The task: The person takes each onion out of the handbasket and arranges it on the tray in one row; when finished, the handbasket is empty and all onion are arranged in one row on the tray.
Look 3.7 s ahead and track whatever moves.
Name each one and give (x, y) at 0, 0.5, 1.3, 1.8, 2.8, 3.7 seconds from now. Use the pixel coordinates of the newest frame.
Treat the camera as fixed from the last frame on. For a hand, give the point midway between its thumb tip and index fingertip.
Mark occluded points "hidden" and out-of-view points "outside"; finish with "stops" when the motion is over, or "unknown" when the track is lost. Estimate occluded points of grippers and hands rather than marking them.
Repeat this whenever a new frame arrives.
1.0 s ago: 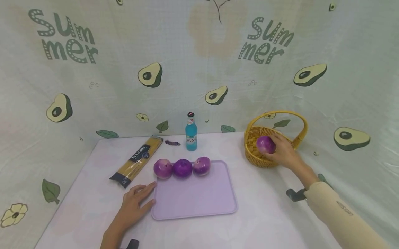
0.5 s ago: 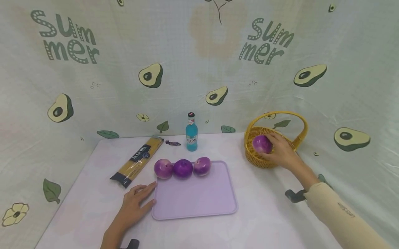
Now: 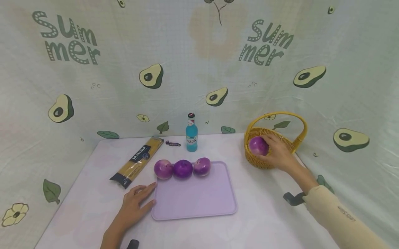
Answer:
purple onion: (258, 146) (253, 148) (242, 152) (233, 155) (224, 160) (222, 163)
right hand: (263, 147) (257, 149) (245, 153) (236, 156) (226, 161) (223, 165)

